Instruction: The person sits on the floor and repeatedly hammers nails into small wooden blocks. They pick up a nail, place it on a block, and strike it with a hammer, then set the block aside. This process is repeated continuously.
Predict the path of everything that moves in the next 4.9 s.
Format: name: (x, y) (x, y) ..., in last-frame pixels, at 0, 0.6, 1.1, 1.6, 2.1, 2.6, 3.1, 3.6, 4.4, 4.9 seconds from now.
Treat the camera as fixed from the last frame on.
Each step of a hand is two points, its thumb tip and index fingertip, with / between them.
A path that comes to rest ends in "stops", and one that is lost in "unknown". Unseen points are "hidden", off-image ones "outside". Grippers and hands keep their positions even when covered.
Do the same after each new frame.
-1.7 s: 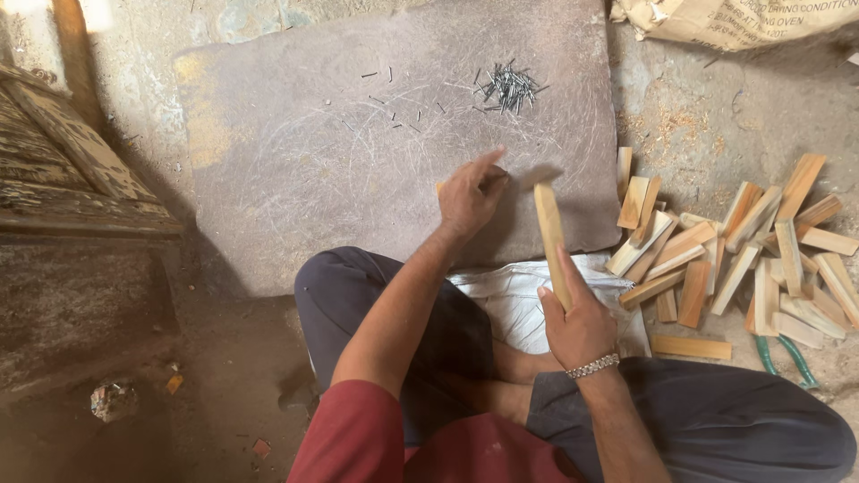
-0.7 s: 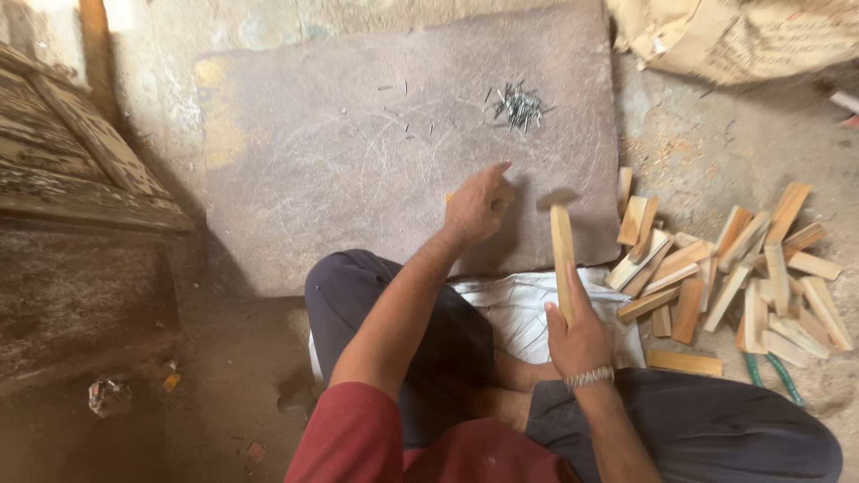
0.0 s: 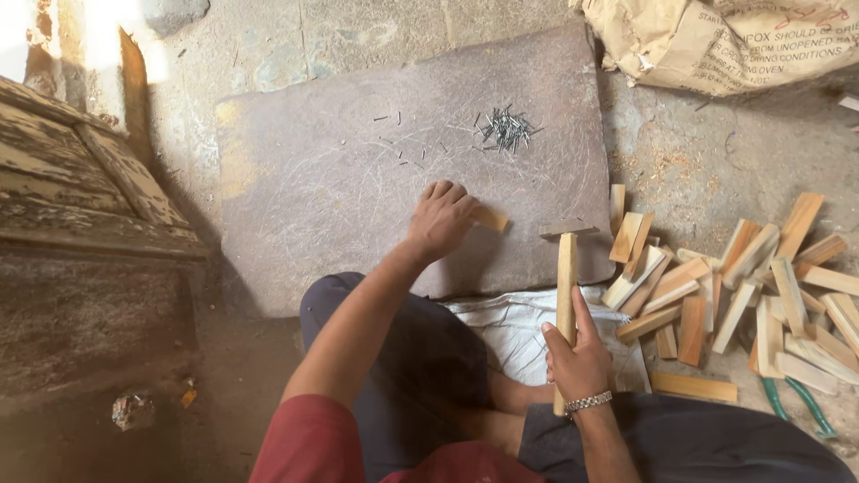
wooden-handled hammer: (566, 302) (567, 291) (542, 254) (558, 283) (567, 288) (551, 262) (542, 206) (541, 242) (547, 333) (540, 319)
small golden wooden block: (478, 212) (480, 201) (480, 201) (480, 201) (476, 198) (473, 196) (465, 195) (466, 196) outside hidden
small metal nail: hidden (479, 140) (474, 206) (498, 197) (502, 189) (503, 189) hidden hidden hidden hidden
left hand: (476, 222)/(475, 204) (475, 149)/(475, 146) (469, 207)/(476, 205) (492, 196)/(502, 196) (499, 190)/(507, 181) (505, 195)/(508, 174) (502, 196)/(486, 147) (486, 198)/(485, 152) outside/(853, 102) (649, 237)/(623, 221)
right hand: (543, 327)/(577, 286) (544, 318)/(580, 282) (524, 301)/(548, 260) (536, 319)/(568, 274) (546, 319)/(578, 279) (534, 303)/(562, 259) (532, 267)/(553, 226) (524, 292)/(548, 253) (543, 319)/(556, 292) (528, 317)/(548, 285)

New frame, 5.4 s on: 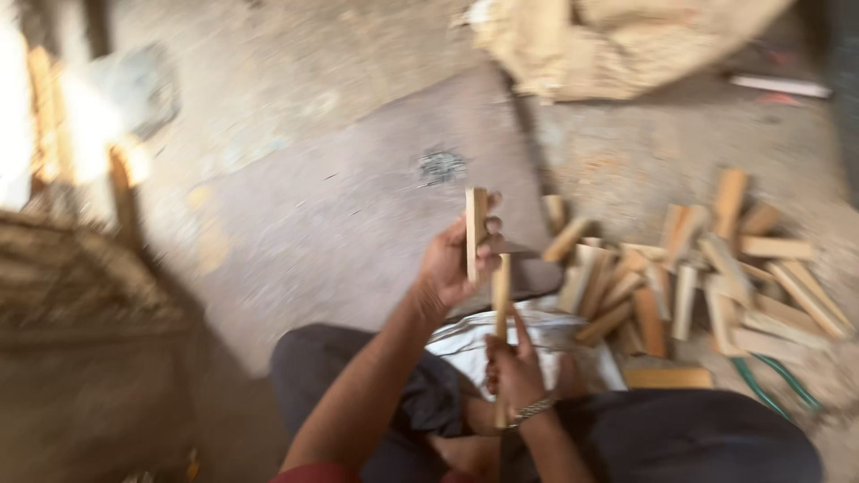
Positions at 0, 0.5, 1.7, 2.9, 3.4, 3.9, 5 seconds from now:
wooden-handled hammer: (502, 315) (508, 322) (512, 320) (503, 311) (510, 314) (508, 313) (470, 248)
small pale wooden block: (475, 233) (426, 256) (412, 237) (412, 237) (421, 240) (421, 241) (426, 245)
small metal nail: hidden hidden hidden (436, 249) (446, 228) (446, 229) hidden
left hand: (469, 208)/(497, 199) (440, 246)/(443, 247) (430, 167)/(426, 170) (438, 251)/(445, 240) (445, 230)/(447, 220) (443, 229)/(448, 221) (445, 240)/(418, 199)
right hand: (486, 340)/(507, 308) (492, 346)/(520, 309) (496, 345)/(525, 310) (487, 343)/(512, 301) (492, 345)/(518, 303) (491, 344)/(519, 304) (455, 299)/(465, 264)

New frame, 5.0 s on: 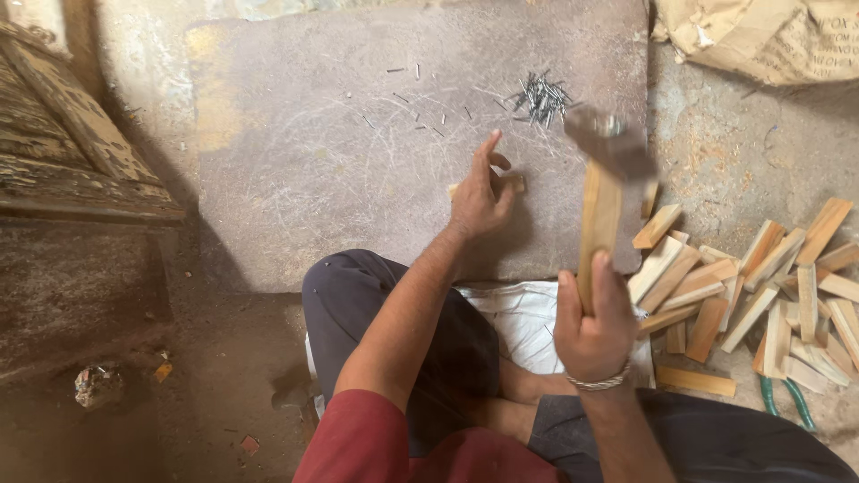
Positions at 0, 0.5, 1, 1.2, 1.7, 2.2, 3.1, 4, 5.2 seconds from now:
wooden-handled hammer: (600, 221) (574, 285) (581, 293) (583, 294) (576, 279) (575, 266) (580, 294) (569, 257) (571, 299)
small pale wooden block: (487, 188) (487, 185) (505, 176) (498, 181) (498, 181) (498, 181) (484, 173) (478, 174) (495, 167)
small metal nail: hidden hidden hidden hidden (519, 114) (499, 127) (511, 168) hidden hidden
left hand: (509, 185)/(494, 130) (514, 182)/(518, 156) (504, 167)/(488, 156) (516, 125)/(513, 123) (516, 115)/(512, 113) (503, 125)/(498, 128) (510, 168)/(511, 162) (514, 175)/(510, 142) (493, 175)/(497, 155)
right hand: (558, 275)/(593, 241) (555, 329)/(584, 287) (559, 326)/(589, 286) (560, 323)/(593, 283) (559, 320)/(587, 281) (557, 314)/(584, 266) (560, 331)/(588, 286) (553, 313)/(579, 270) (547, 324)/(576, 285)

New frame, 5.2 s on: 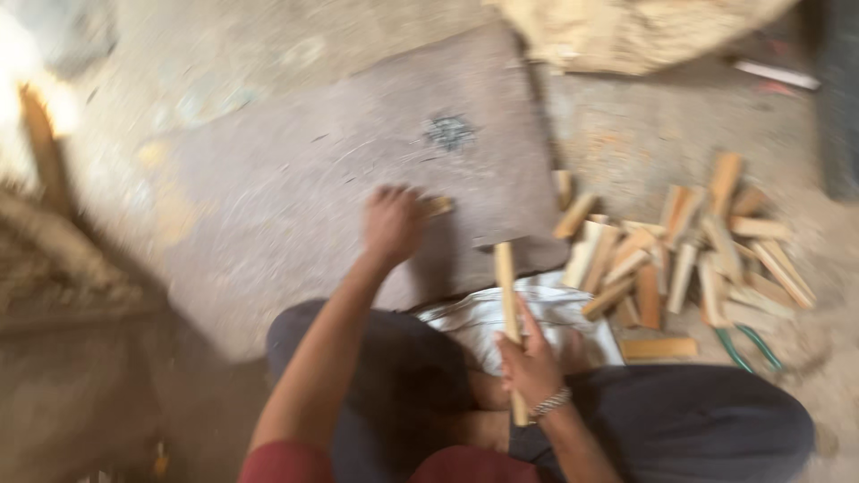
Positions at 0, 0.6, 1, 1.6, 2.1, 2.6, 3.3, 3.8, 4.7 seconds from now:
wooden-handled hammer: (510, 311) (501, 347) (498, 320) (492, 306) (513, 300) (513, 294) (481, 271) (507, 296) (471, 247)
small pale wooden block: (424, 209) (800, 67) hidden hidden hidden hidden hidden hidden hidden
small orange-tan wooden block: (574, 216) (565, 218) (559, 219) (476, 216) (430, 221) (428, 222) (428, 222) (419, 225) (413, 225)
small metal nail: hidden hidden hidden hidden hidden (433, 158) (435, 217) (441, 213) hidden
left hand: (421, 217)/(419, 199) (754, 93)/(735, 82) (580, 216)/(562, 204) (459, 200)/(495, 210) (439, 227)/(431, 213) (434, 170)/(431, 163) (433, 219)/(435, 212) (437, 213)/(444, 205) (441, 222)/(421, 182)
right hand: (492, 339)/(513, 298) (491, 327)/(492, 306) (486, 330)/(498, 289) (479, 327)/(494, 289) (496, 326)/(521, 288) (498, 321)/(524, 287) (469, 305)/(488, 258) (490, 329)/(518, 285) (465, 300)/(479, 259)

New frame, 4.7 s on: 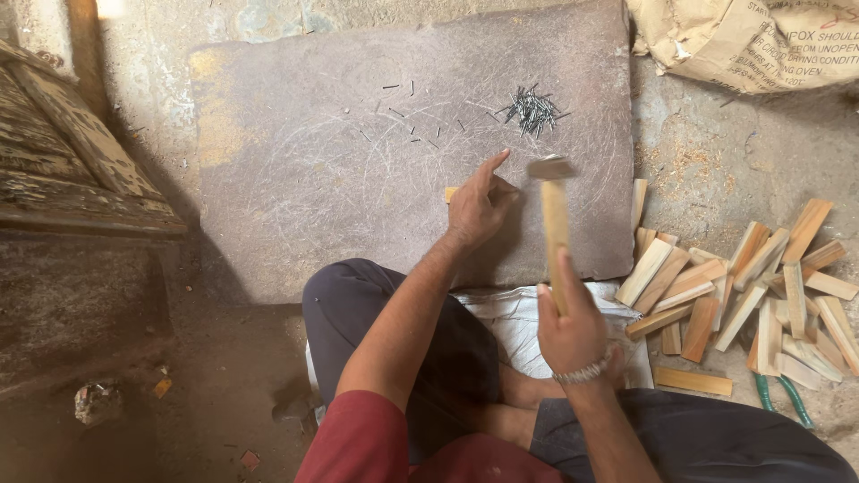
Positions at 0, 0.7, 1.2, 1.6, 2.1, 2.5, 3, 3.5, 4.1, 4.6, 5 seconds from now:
wooden-handled hammer: (556, 231) (560, 251) (567, 300) (587, 284) (587, 277) (578, 258) (569, 282) (576, 297) (571, 299) (542, 231) (545, 224)
small orange-tan wooden block: (481, 195) (484, 196) (491, 209) (500, 189) (494, 185) (494, 185) (494, 185) (478, 183) stops
small metal nail: hidden hidden hidden hidden (489, 115) (491, 134) (498, 189) (507, 173) (506, 175) hidden hidden
left hand: (512, 196)/(504, 149) (509, 208)/(507, 151) (476, 178)/(449, 181) (497, 200)/(489, 180) (481, 124)/(477, 120) (492, 140)/(491, 138) (497, 191)/(496, 193) (506, 177)/(510, 167) (506, 177)/(512, 172) (509, 185)/(500, 136) (497, 187)/(490, 131)
right hand: (537, 285)/(562, 246) (544, 304)/(567, 261) (545, 331)/(577, 290) (561, 314)/(596, 276) (561, 311)/(599, 279) (552, 302)/(581, 264) (548, 319)/(579, 275) (586, 320)/(573, 293) (566, 330)/(568, 302) (541, 287)/(571, 255) (544, 284)/(573, 250)

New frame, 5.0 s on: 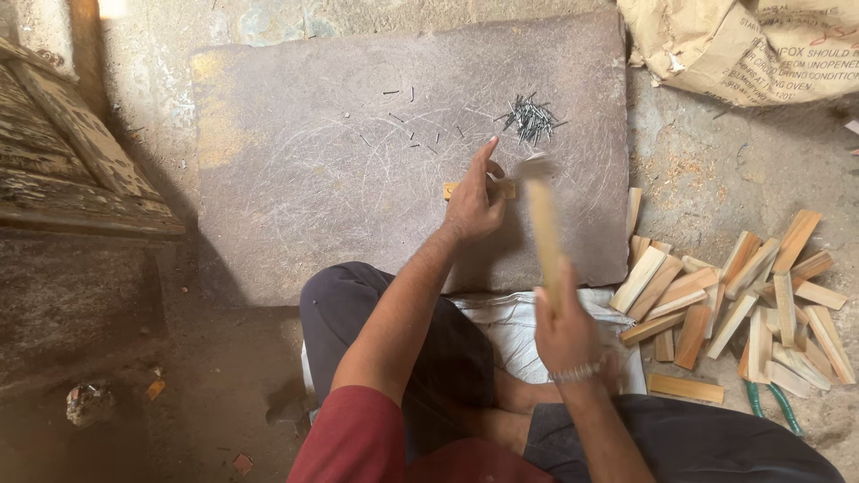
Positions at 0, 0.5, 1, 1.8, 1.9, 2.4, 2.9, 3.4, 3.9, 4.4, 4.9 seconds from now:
wooden-handled hammer: (545, 231) (552, 292) (535, 334) (552, 286) (556, 283) (568, 294) (567, 293) (576, 287) (574, 284) (532, 242) (564, 299)
small orange-tan wooden block: (479, 190) (485, 181) outside hidden hidden hidden hidden hidden hidden hidden hidden
small whitish wooden block: (634, 212) (634, 212) (642, 203) (659, 185) (595, 184) (493, 208) (476, 190) (484, 195) (484, 195) (484, 195) (469, 195)
small metal nail: hidden hidden hidden hidden hidden hidden hidden hidden (503, 117) (482, 188) (502, 184)
left hand: (497, 193)/(490, 137) (474, 184)/(482, 174) outside/(846, 125) (653, 186)/(648, 169) (584, 190)/(585, 174) (464, 219)/(467, 214) (476, 197)/(472, 186) (488, 114)/(485, 117) (491, 116)/(491, 113) (487, 190)/(489, 180) (497, 187)/(503, 179)
right hand: (544, 291)/(572, 257) (542, 331)/(540, 320) (544, 318)/(539, 297) (545, 316)/(536, 300) (545, 317)/(540, 299) (554, 322)/(550, 303) (554, 322)/(549, 308) (559, 320)/(558, 299) (556, 320)/(558, 300) (520, 292)/(552, 263) (562, 337)/(554, 315)

